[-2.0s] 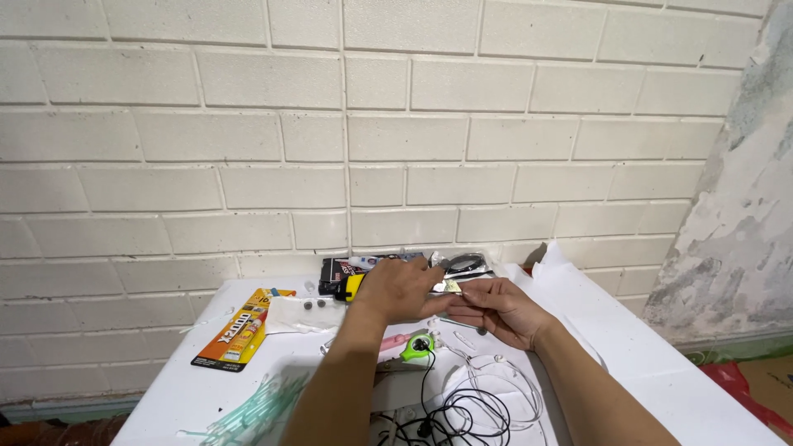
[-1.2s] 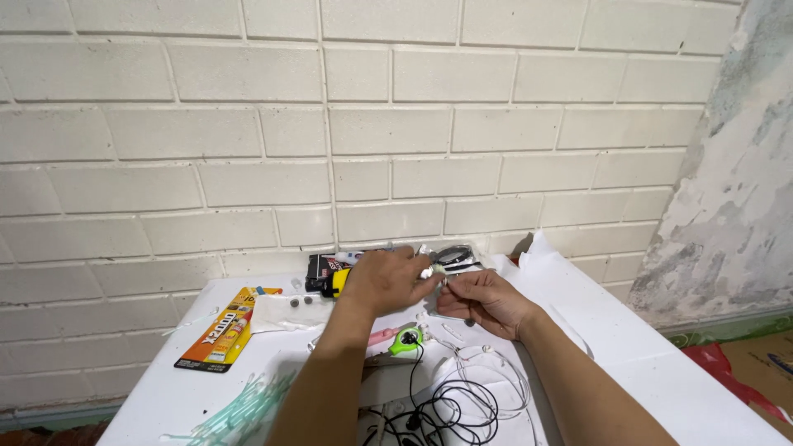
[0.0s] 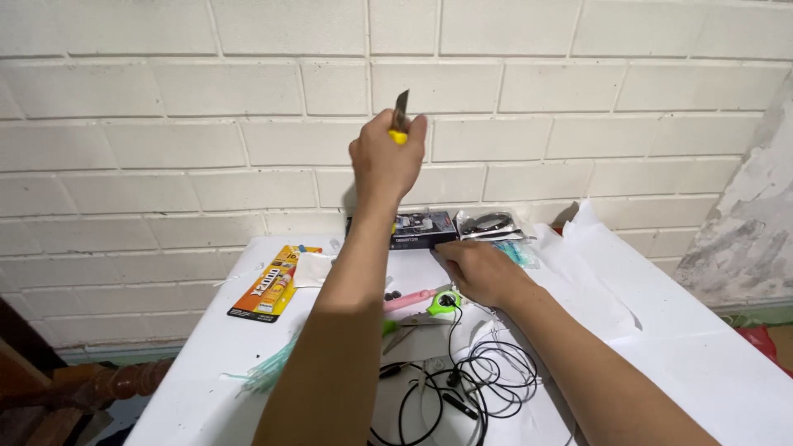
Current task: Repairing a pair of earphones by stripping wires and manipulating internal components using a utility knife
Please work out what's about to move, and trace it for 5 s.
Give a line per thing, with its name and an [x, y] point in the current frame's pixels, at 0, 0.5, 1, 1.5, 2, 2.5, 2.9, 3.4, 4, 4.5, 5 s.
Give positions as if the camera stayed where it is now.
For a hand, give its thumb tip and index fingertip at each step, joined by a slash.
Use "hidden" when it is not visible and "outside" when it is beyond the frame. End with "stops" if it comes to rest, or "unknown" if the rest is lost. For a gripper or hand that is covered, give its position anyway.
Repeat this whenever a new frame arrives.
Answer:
yellow and black utility knife: [398, 138] [460, 81] [456, 138] [461, 141] [453, 95] [488, 82] [521, 79] [528, 82] [528, 95] [537, 93] [512, 95]
small silver earbud piece: hidden hidden hidden hidden hidden [543, 107] [599, 79] [591, 99] [606, 104] [608, 109] [574, 114]
left hand: [424, 119]/[415, 131] [513, 63]/[493, 89] [487, 149]/[470, 150] [486, 155]/[467, 153] [505, 88]/[458, 106] [534, 45]/[508, 55] [594, 42]/[531, 63] [659, 71]/[528, 74] [671, 78]/[538, 76] [682, 79]/[553, 63] [630, 75]/[536, 69]
right hand: [450, 266]/[440, 264] [438, 266]/[431, 254] [440, 253]/[440, 247] [445, 251]/[444, 248] [442, 252]/[440, 245] [547, 109]/[537, 90] [607, 84]/[591, 63] [612, 90]/[588, 81] [618, 91]/[600, 85] [625, 99]/[596, 99] [565, 118]/[555, 107]

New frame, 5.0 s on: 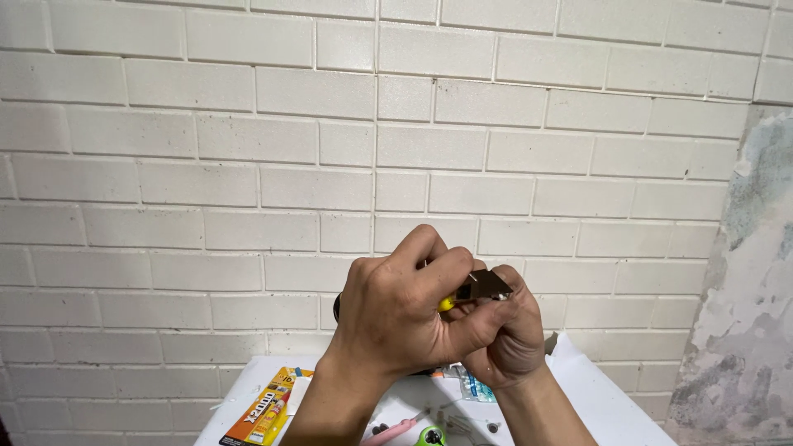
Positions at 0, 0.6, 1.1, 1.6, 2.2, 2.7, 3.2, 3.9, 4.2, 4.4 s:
yellow and black utility knife: [447, 302] [444, 301] [441, 297] [440, 300] [437, 290] [434, 292] [435, 292] [430, 286] stops
small silver earbud piece: [503, 296] [500, 292] [498, 289] [500, 294] [488, 282] [488, 285] [487, 283] [484, 278] [486, 278] [485, 287]
left hand: [509, 302]/[463, 284] [504, 296]/[456, 284] [509, 300]/[444, 286] [505, 301]/[446, 290] [493, 292]/[442, 283] [495, 297]/[440, 284] [492, 293]/[440, 284] [490, 292]/[433, 275] [480, 283]/[437, 274] [481, 291]/[437, 280]
right hand: [497, 299]/[491, 289] [496, 295]/[486, 287] [498, 297]/[487, 277] [499, 299]/[494, 286] [491, 292]/[489, 267] [486, 293]/[487, 269] [487, 291]/[479, 275] [487, 288]/[490, 264] [493, 290]/[489, 268] [491, 296]/[486, 287]

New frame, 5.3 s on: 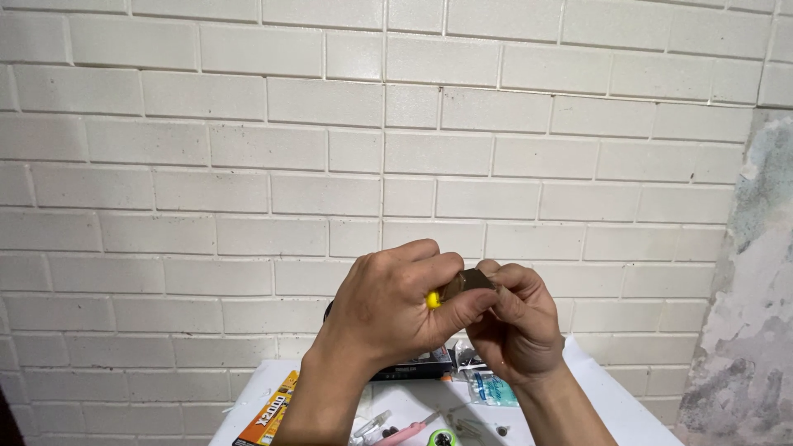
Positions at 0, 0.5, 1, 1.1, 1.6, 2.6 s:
yellow and black utility knife: [434, 299] [407, 274] [398, 273] [401, 277] [435, 296] outside
small silver earbud piece: [494, 285] [536, 249] [567, 243] [550, 254] [518, 270] [464, 436]
left hand: [491, 296]/[436, 297] [451, 258]/[417, 276] [430, 247]/[394, 282] [434, 251]/[397, 288] [467, 283]/[441, 298] [432, 437]/outside
right hand: [497, 297]/[497, 281] [542, 259]/[541, 245] [567, 247]/[568, 241] [549, 259]/[554, 249] [512, 282]/[520, 268] outside/[463, 441]

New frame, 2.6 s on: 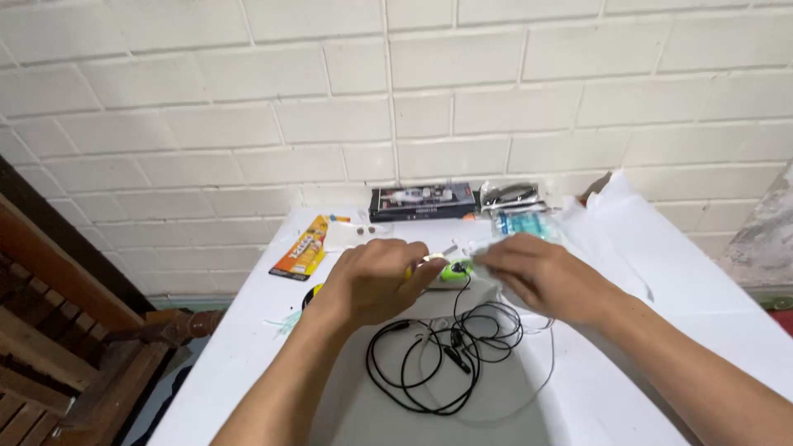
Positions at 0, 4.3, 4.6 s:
yellow and black utility knife: [372, 280] [347, 291] [347, 291]
black wired earphones: [446, 353] [454, 345] [456, 335]
right hand: [497, 268]/[478, 260] [479, 286]/[469, 272] [486, 282]/[473, 267]

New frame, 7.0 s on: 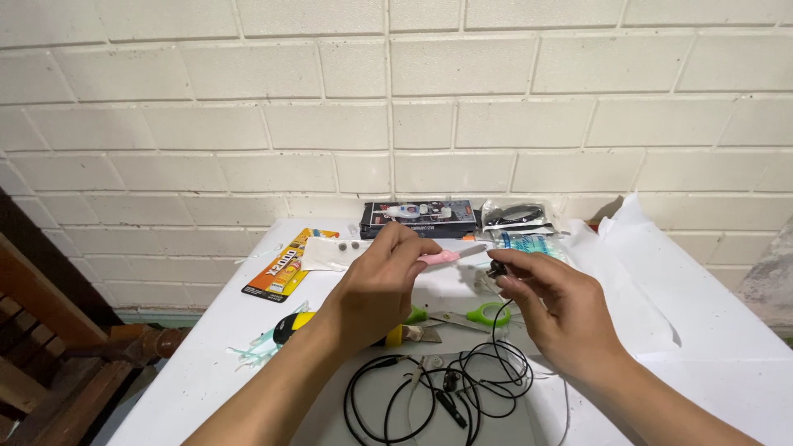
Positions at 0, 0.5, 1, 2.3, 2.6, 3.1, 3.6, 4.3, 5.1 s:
yellow and black utility knife: [302, 327] [302, 327] [302, 327] hidden [406, 317] [404, 319] [402, 318] [442, 310] [434, 296]
white wired earphones: [558, 382] [558, 382] [558, 382] [558, 382] [558, 382] [558, 382] [558, 382] [558, 382] [566, 409]
pink-handled metal file: [440, 258] [468, 279] [437, 270] [415, 287] [314, 297] stops
left hand: [404, 264]/[436, 247] [456, 282]/[467, 273] [442, 277]/[458, 275] [402, 309]/[408, 295] [435, 314]/[426, 296] [409, 345]/[409, 321] [420, 337]/[409, 318] [457, 306]/[463, 286] [449, 291]/[437, 287]
right hand: [504, 280]/[491, 255] [496, 287]/[490, 270] [496, 292]/[487, 275] [554, 280]/[547, 271] [514, 300]/[505, 288] [544, 323]/[536, 313] [562, 270]/[556, 272] [493, 300]/[485, 289] [478, 318]/[460, 311]

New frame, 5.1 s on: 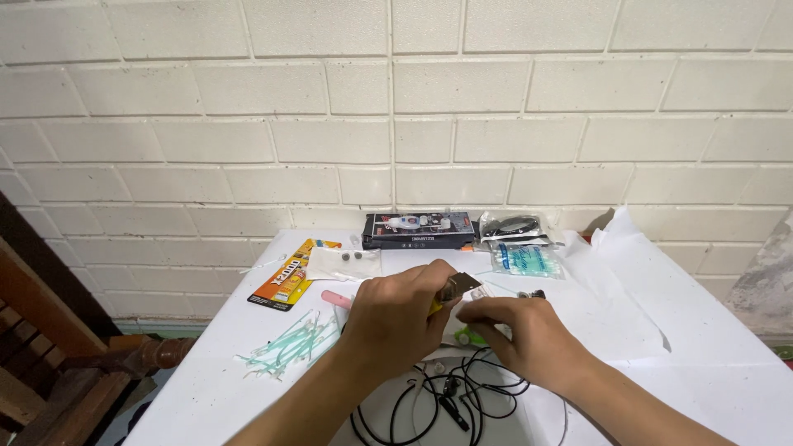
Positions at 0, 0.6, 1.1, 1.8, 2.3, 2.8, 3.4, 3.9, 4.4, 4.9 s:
yellow and black utility knife: [436, 302] [441, 309] [395, 305] [395, 312] [389, 306] [343, 300] [299, 305] [357, 291] [378, 324] [410, 364]
white wired earphones: [561, 411] [529, 365] [520, 345] [520, 356] [537, 361] [550, 361] [546, 445] [498, 356] [485, 296] [521, 365]
left hand: [449, 298]/[438, 294] [462, 297]/[452, 290] [463, 304]/[441, 297] [488, 317]/[447, 304] [477, 311]/[448, 298] [438, 285]/[399, 296] [424, 266]/[392, 290] [444, 291]/[391, 292] [454, 348]/[422, 325] [452, 394]/[443, 377]
right hand: [476, 325]/[459, 318] [476, 319]/[487, 293] [504, 303]/[501, 281] [502, 313]/[487, 298] [514, 283]/[502, 285] [517, 307]/[513, 298] [437, 364]/[432, 329] [468, 319]/[461, 307] [521, 259]/[525, 261] [506, 292]/[511, 267]

